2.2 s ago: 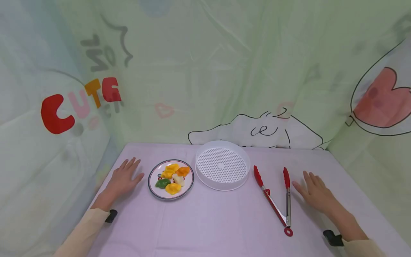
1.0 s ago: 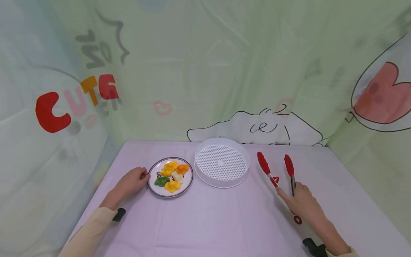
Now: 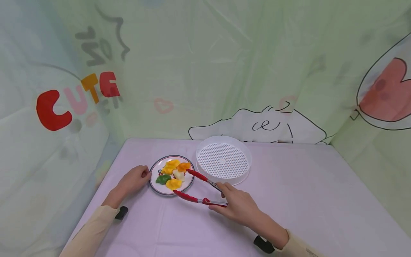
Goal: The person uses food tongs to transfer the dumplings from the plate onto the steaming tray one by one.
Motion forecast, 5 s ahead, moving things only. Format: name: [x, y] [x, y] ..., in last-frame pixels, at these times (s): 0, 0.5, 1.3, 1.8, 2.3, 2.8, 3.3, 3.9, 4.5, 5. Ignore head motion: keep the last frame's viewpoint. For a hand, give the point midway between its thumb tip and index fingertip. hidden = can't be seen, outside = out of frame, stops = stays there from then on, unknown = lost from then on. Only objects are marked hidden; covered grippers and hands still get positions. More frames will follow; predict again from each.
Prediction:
red-tipped metal tongs: [205, 193] [205, 191] [205, 188] [205, 186] [207, 183] [208, 183] [207, 184] [209, 182] [208, 178] [230, 162]
yellow dumpling: [174, 184] [174, 184] [172, 182] [176, 180] [182, 177] [183, 177] [184, 176] [185, 173] [186, 169] [210, 152]
right hand: [222, 197] [217, 196] [219, 194] [220, 191] [221, 188] [222, 190] [221, 190] [221, 188] [223, 185] [244, 167]

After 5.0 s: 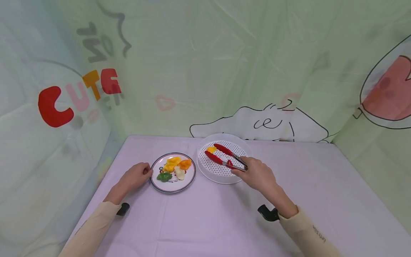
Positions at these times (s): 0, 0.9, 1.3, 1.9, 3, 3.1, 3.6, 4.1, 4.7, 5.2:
red-tipped metal tongs: [231, 160] [232, 161] [210, 177] [199, 181] [199, 178] [200, 175] [228, 159] [247, 162] [244, 160] [232, 159]
white dumpling: [180, 173] [180, 173] [180, 173] [180, 173] [178, 170] [180, 167] [208, 148] [230, 153] [231, 154] [229, 156]
right hand: [246, 166] [246, 167] [224, 182] [212, 186] [212, 183] [213, 182] [242, 164] [259, 170] [257, 167] [247, 165]

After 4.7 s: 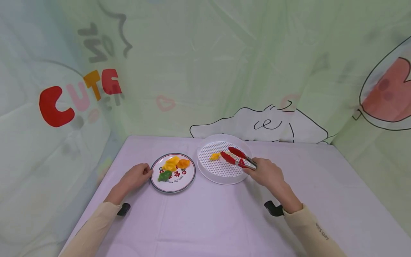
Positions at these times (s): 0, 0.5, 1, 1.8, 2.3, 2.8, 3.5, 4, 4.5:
red-tipped metal tongs: [244, 161] [232, 160] [209, 166] [197, 171] [198, 173] [200, 170] [219, 158] [231, 166] [231, 166]
orange dumpling: [184, 163] [184, 163] [184, 163] [181, 167] [181, 168] [181, 165] [198, 150] [210, 162] [212, 163]
right hand: [257, 168] [247, 166] [223, 170] [210, 177] [211, 178] [213, 175] [232, 163] [245, 170] [246, 170]

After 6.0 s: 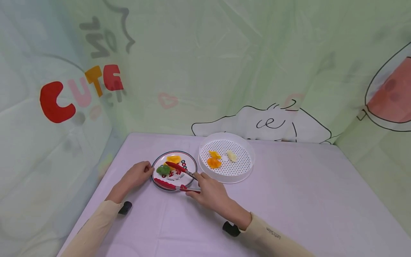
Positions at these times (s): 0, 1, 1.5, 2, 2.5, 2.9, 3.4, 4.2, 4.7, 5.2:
red-tipped metal tongs: [184, 181] [184, 178] [191, 173] [207, 160] [232, 152] [235, 153] [236, 152] [193, 173] [188, 171] [186, 175]
green dumpling: [164, 170] [164, 170] [168, 165] [186, 150] [213, 141] [218, 144] [221, 146] stops
right hand: [200, 184] [200, 182] [205, 178] [223, 166] [246, 158] [248, 158] [249, 157] [209, 177] [201, 175] [200, 179]

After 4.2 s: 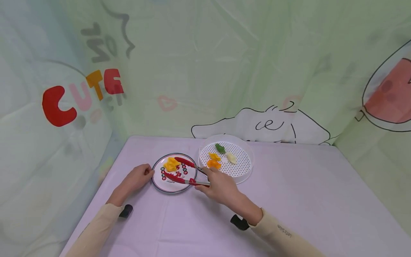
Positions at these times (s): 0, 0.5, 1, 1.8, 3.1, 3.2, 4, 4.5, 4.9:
red-tipped metal tongs: [193, 174] [188, 173] [186, 177] [193, 171] [245, 169] [245, 169] [246, 164] [222, 166] [198, 170]
yellow dumpling: [170, 167] [170, 167] [167, 169] [171, 160] [227, 163] stops
right hand: [208, 179] [201, 177] [200, 180] [205, 175] [260, 174] [260, 174] [259, 170] [237, 170] [212, 174]

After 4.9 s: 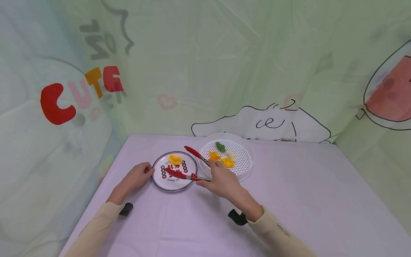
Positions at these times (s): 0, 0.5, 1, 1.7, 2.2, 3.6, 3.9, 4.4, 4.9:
red-tipped metal tongs: [198, 168] [190, 171] [191, 171] [197, 167] [219, 157] [247, 152] [244, 153] [221, 161] [199, 182]
yellow dumpling: [175, 160] [175, 160] [173, 162] [179, 157] [200, 145] [233, 144] stops
right hand: [213, 172] [203, 176] [204, 177] [210, 173] [232, 163] [260, 159] [258, 159] [236, 166] [214, 187]

